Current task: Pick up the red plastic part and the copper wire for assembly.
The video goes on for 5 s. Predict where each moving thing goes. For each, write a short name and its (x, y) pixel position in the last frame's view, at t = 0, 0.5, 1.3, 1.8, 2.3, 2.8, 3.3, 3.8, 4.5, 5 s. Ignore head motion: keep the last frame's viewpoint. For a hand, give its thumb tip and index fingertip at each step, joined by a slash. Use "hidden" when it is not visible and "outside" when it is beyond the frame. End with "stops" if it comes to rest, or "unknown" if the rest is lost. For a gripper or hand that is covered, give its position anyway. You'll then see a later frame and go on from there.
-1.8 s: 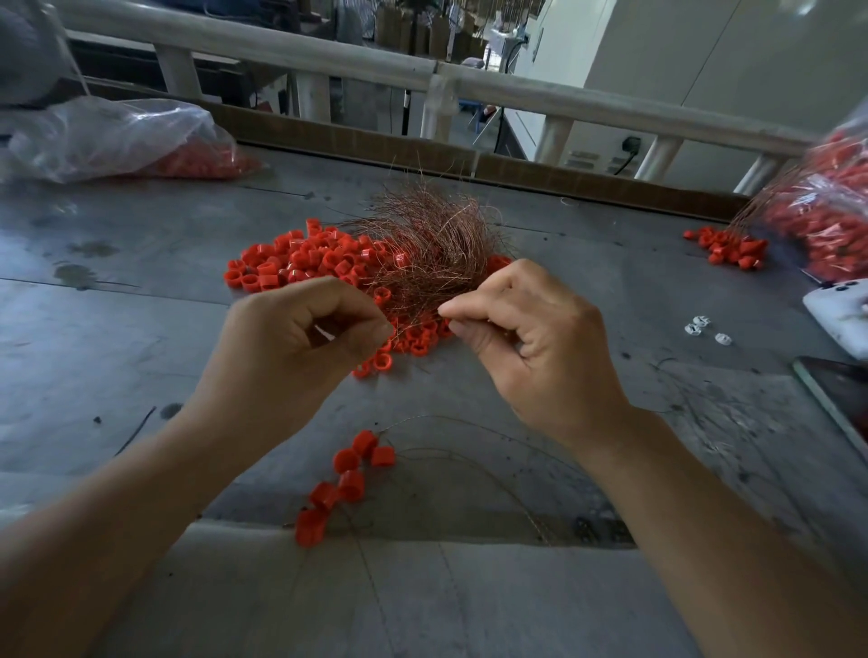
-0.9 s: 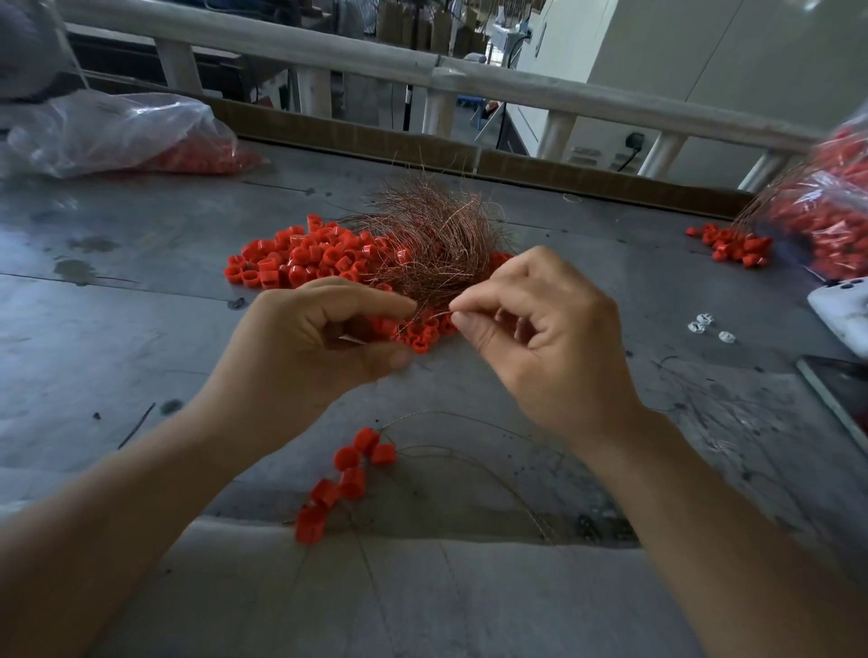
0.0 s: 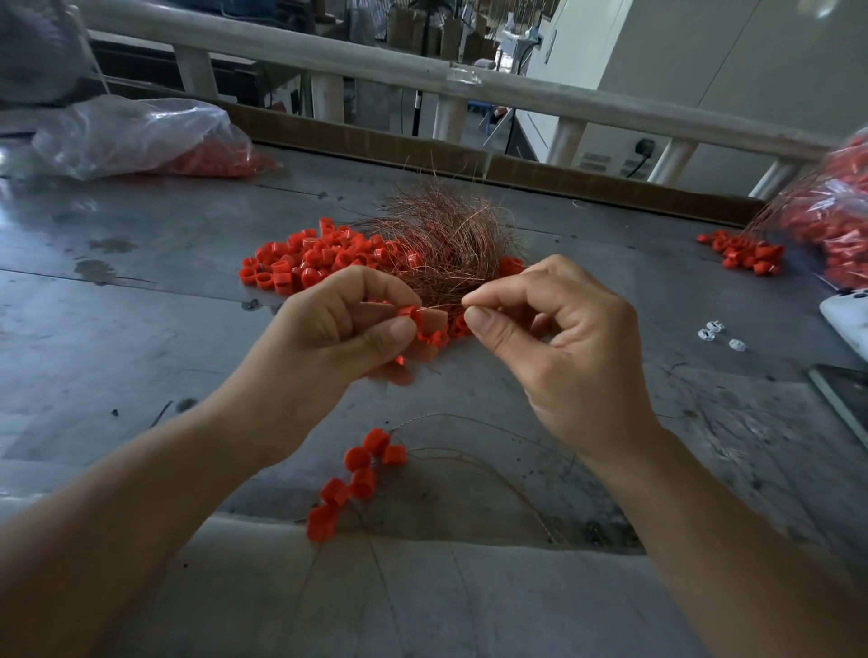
red plastic cap: (410, 317) (419, 315) (413, 329) (409, 328) (423, 312) (417, 305) (420, 319) (423, 332) (424, 339) (427, 345)
thin copper wire: (448, 307) (442, 313) (440, 310) (432, 331) (450, 317) (454, 312) (449, 345) (458, 387) (467, 408) (470, 423)
small red plastic insert: hidden hidden hidden hidden hidden hidden hidden hidden (510, 324) (474, 329)
left hand: (412, 338)/(420, 317) (418, 358)/(440, 300) (433, 407)/(432, 320) (432, 377)/(430, 328) (406, 344)/(437, 303) (402, 336)/(436, 295) (403, 344)/(439, 311) (408, 359)/(439, 325) (416, 359)/(444, 335) (412, 370)/(448, 343)
right hand: (461, 304)/(458, 292) (454, 311)/(448, 299) (459, 308)/(454, 299) (438, 331)/(429, 332) (455, 317)/(448, 322) (464, 318)/(457, 318) (429, 364)/(433, 361) (535, 311)/(534, 314) (514, 328)/(514, 323) (485, 336)/(477, 335)

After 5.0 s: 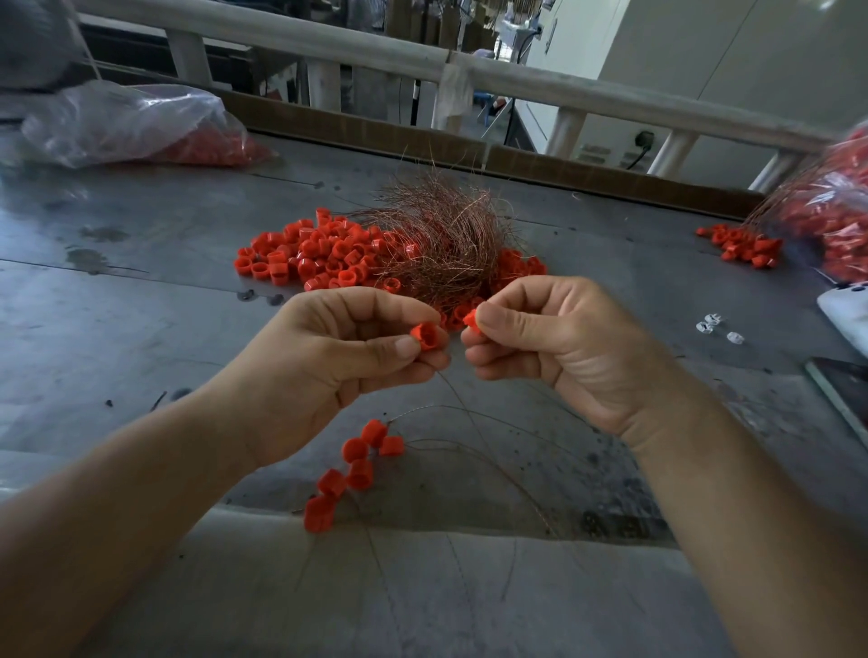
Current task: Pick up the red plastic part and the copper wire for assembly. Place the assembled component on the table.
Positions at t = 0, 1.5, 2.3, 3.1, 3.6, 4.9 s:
red plastic cap: (425, 335) (420, 342) (426, 354) (428, 372) hidden (379, 436)
thin copper wire: (468, 414) (466, 433) (477, 441) (488, 467) (500, 475) (484, 446)
small red plastic insert: (472, 319) (427, 341) (433, 353) hidden hidden hidden
left hand: (409, 361)/(446, 333) (415, 363)/(436, 334) (418, 376)/(449, 331) (455, 397)/(465, 296) (436, 374)/(462, 310) (304, 296)/(313, 261)
right hand: (483, 326)/(474, 326) (414, 355)/(413, 316) (416, 372)/(418, 324) (402, 384)/(407, 380) (386, 412)/(399, 369) (406, 395)/(427, 397)

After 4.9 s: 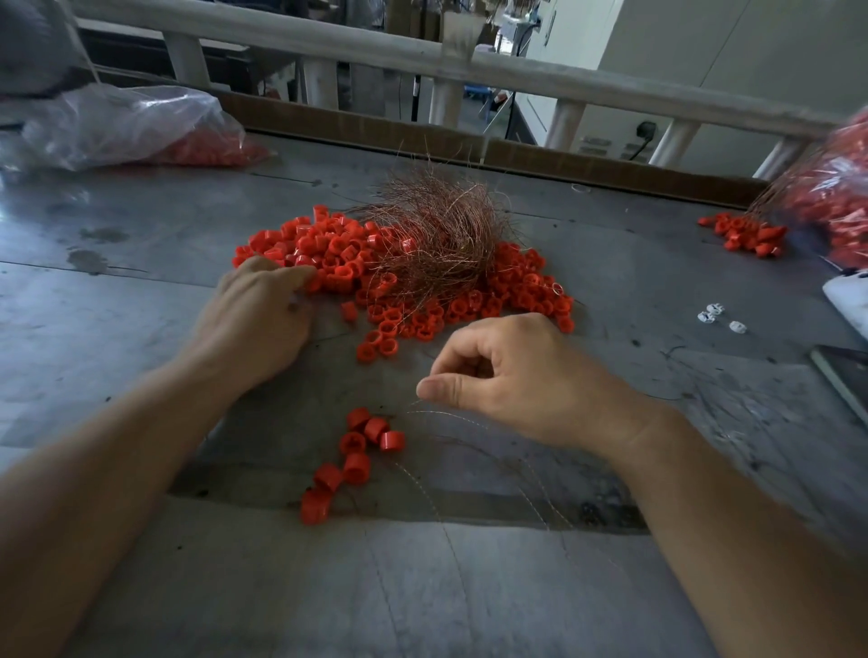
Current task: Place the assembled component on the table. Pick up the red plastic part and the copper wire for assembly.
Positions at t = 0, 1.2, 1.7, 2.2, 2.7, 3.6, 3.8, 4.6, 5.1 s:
red plastic cap: (312, 284) hidden hidden hidden hidden hidden hidden (392, 313) (396, 318)
thin copper wire: hidden hidden hidden (445, 273) (397, 296) (438, 297) (432, 297) (442, 300) (440, 301)
left hand: (303, 292)/(312, 257) (386, 322)/(416, 307) (395, 330)/(425, 312) (401, 336)/(430, 316) (361, 306)/(402, 306) (379, 317)/(408, 307) (408, 336)/(419, 316) (418, 348)/(442, 297) (415, 355)/(424, 304)
right hand: (403, 387)/(424, 389) (442, 335)/(449, 267) (444, 324)/(455, 254) (432, 328)/(443, 253) (404, 367)/(397, 298) (457, 292)/(457, 291) (449, 287)/(445, 292) (460, 296)/(452, 295) (461, 291)/(452, 300)

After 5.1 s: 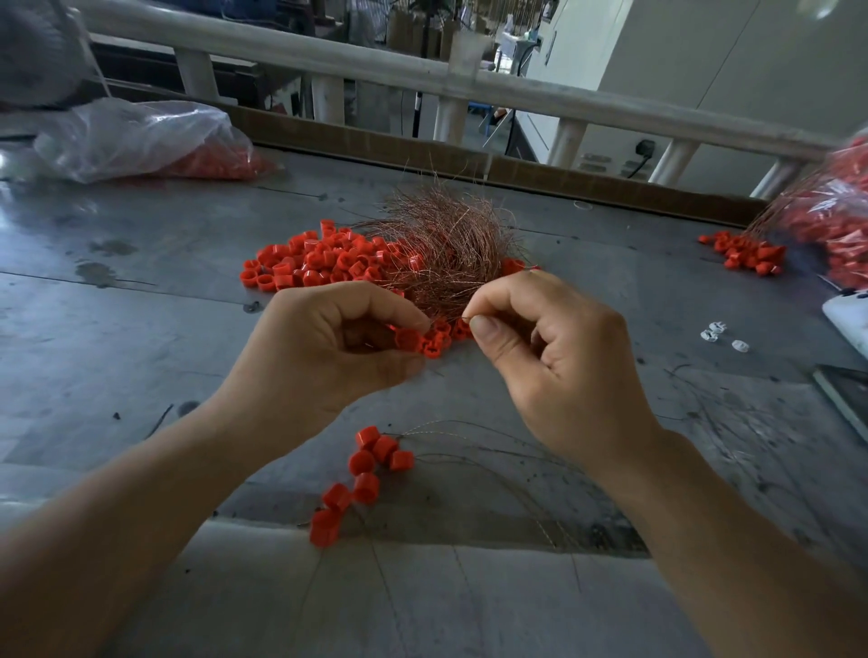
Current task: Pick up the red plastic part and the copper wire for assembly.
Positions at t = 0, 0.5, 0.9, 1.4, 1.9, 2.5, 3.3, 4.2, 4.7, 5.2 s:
red plastic cap: (408, 339) (421, 338) (418, 337) (411, 335) (430, 322) (425, 324) (433, 348) stops
thin copper wire: (450, 322) (451, 324) (434, 341) (435, 342) (455, 327) (451, 333) (475, 415) (480, 423) (480, 427) (479, 431)
small red plastic insert: hidden hidden hidden hidden hidden hidden hidden (525, 336) (517, 296) (476, 325)
left hand: (427, 376)/(437, 325) (430, 375)/(442, 322) (432, 378)/(445, 327) (429, 378)/(436, 328) (408, 345)/(442, 303) (410, 350)/(447, 310) (419, 373)/(455, 349) (421, 372)/(457, 348) stops
right hand: (472, 312)/(463, 321) (470, 315)/(461, 324) (439, 341)/(432, 351) (443, 340)/(434, 352) (462, 326)/(455, 342) (446, 334)/(446, 349) (536, 326)/(533, 329) (513, 313)/(520, 329) (516, 293)/(493, 287) (481, 334)/(460, 311)

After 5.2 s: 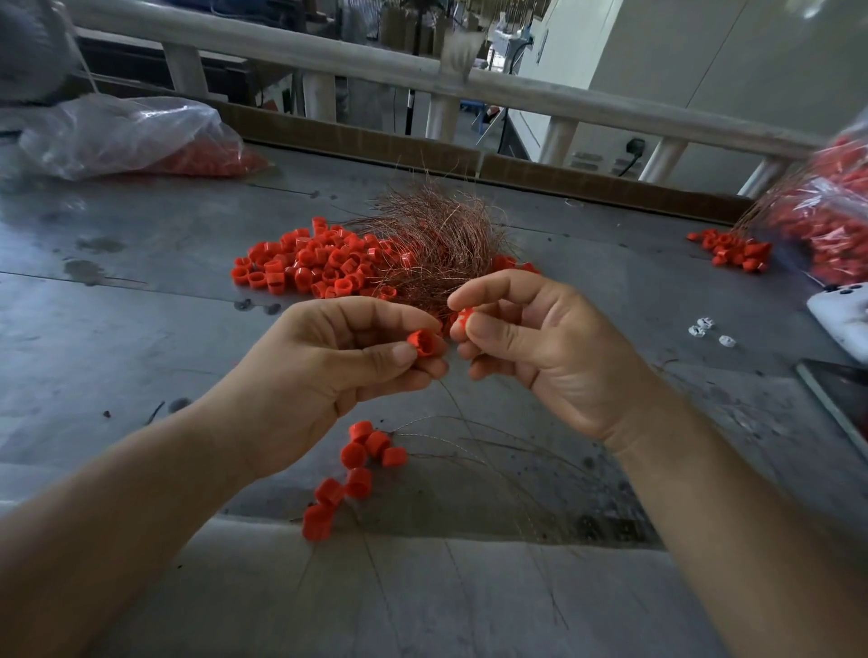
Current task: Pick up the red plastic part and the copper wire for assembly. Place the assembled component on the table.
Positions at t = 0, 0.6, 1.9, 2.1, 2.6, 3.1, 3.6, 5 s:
red plastic cap: (422, 343) (416, 345) (428, 368) (435, 363) (428, 365) (393, 328) (389, 447) (389, 447)
thin copper wire: (469, 426) (460, 431) (474, 461) (488, 477) (471, 474) (442, 361) (488, 486) (488, 486)
small red plastic insert: (465, 320) (425, 345) (433, 368) hidden hidden hidden hidden hidden
left hand: (407, 364)/(447, 338) (410, 369)/(433, 340) (417, 387)/(446, 355) (445, 389)/(451, 322) (461, 389)/(466, 303) (386, 315)/(418, 276) (354, 334)/(381, 333) (352, 315)/(356, 300)
right hand: (471, 329)/(450, 307) (414, 365)/(411, 327) (407, 383)/(392, 317) (407, 372)/(404, 356) (406, 373)/(406, 364) (425, 376)/(407, 352) (415, 390)/(427, 397) (452, 359)/(462, 372)

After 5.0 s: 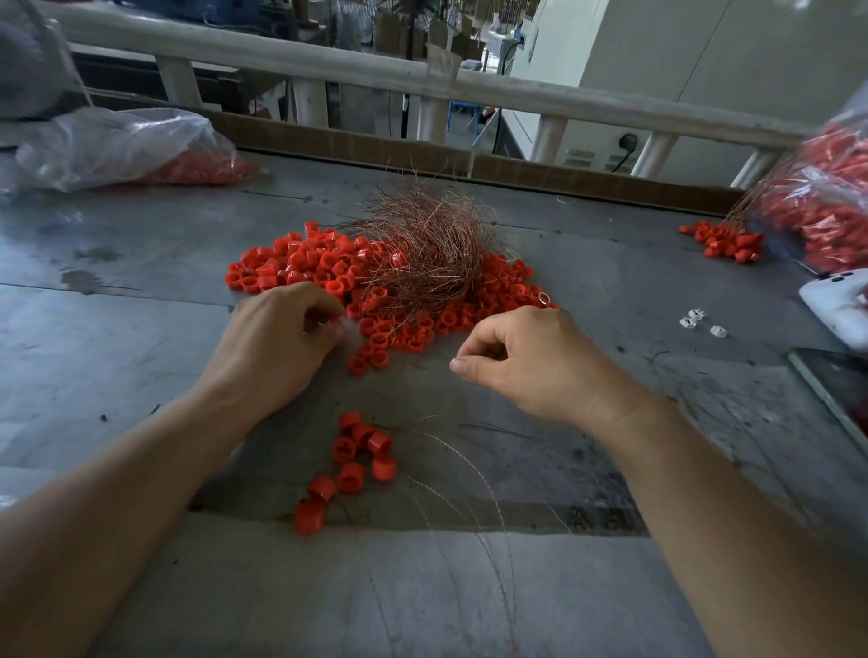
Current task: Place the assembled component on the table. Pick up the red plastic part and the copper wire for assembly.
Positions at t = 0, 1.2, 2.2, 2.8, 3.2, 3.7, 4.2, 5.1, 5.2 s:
red plastic cap: (330, 320) (392, 338) hidden hidden (387, 307) (398, 315) (380, 308) (407, 316) (408, 316)
thin copper wire: hidden (447, 309) (411, 323) (405, 318) (446, 293) (435, 303) (439, 296) (429, 313) (430, 311)
left hand: (344, 315)/(347, 301) (394, 364)/(413, 334) (402, 315)/(405, 299) (390, 315)/(394, 316) (402, 338)/(410, 288) (415, 355)/(416, 303) (384, 337)/(409, 301) (401, 351)/(425, 298) (399, 347)/(428, 294)
right hand: (441, 356)/(452, 369) (458, 318)/(455, 305) (427, 334)/(418, 333) (425, 327)/(418, 315) (469, 286)/(459, 290) (442, 297)/(451, 312) (447, 290)/(457, 310) (422, 313)/(432, 334) (425, 312)/(435, 333)

